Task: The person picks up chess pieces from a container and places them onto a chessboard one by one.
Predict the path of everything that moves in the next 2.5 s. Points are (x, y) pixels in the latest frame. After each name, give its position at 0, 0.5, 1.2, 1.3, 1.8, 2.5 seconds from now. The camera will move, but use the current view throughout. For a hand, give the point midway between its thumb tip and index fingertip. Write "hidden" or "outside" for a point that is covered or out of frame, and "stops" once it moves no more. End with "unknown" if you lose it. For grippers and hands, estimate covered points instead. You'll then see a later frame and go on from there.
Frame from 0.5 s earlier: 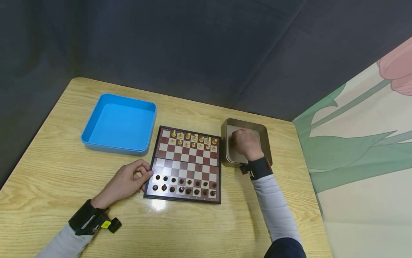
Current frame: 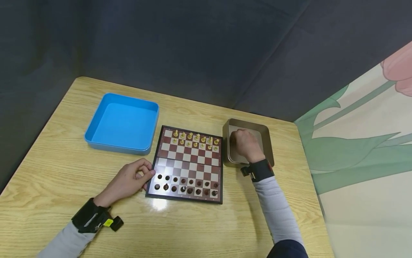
gold chess rook: hidden (236, 135) (210, 123) (205, 122) (185, 122) hidden
right hand: (239, 143) (242, 134) (215, 122) (210, 122) (190, 121) unknown

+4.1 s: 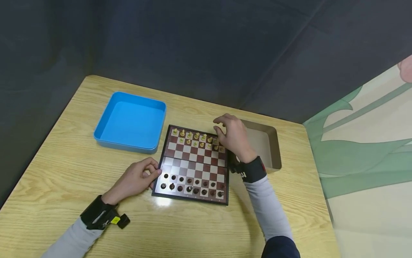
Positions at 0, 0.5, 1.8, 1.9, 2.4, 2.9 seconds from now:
right hand: (218, 124) (243, 128) (247, 140) (246, 140) (243, 128) unknown

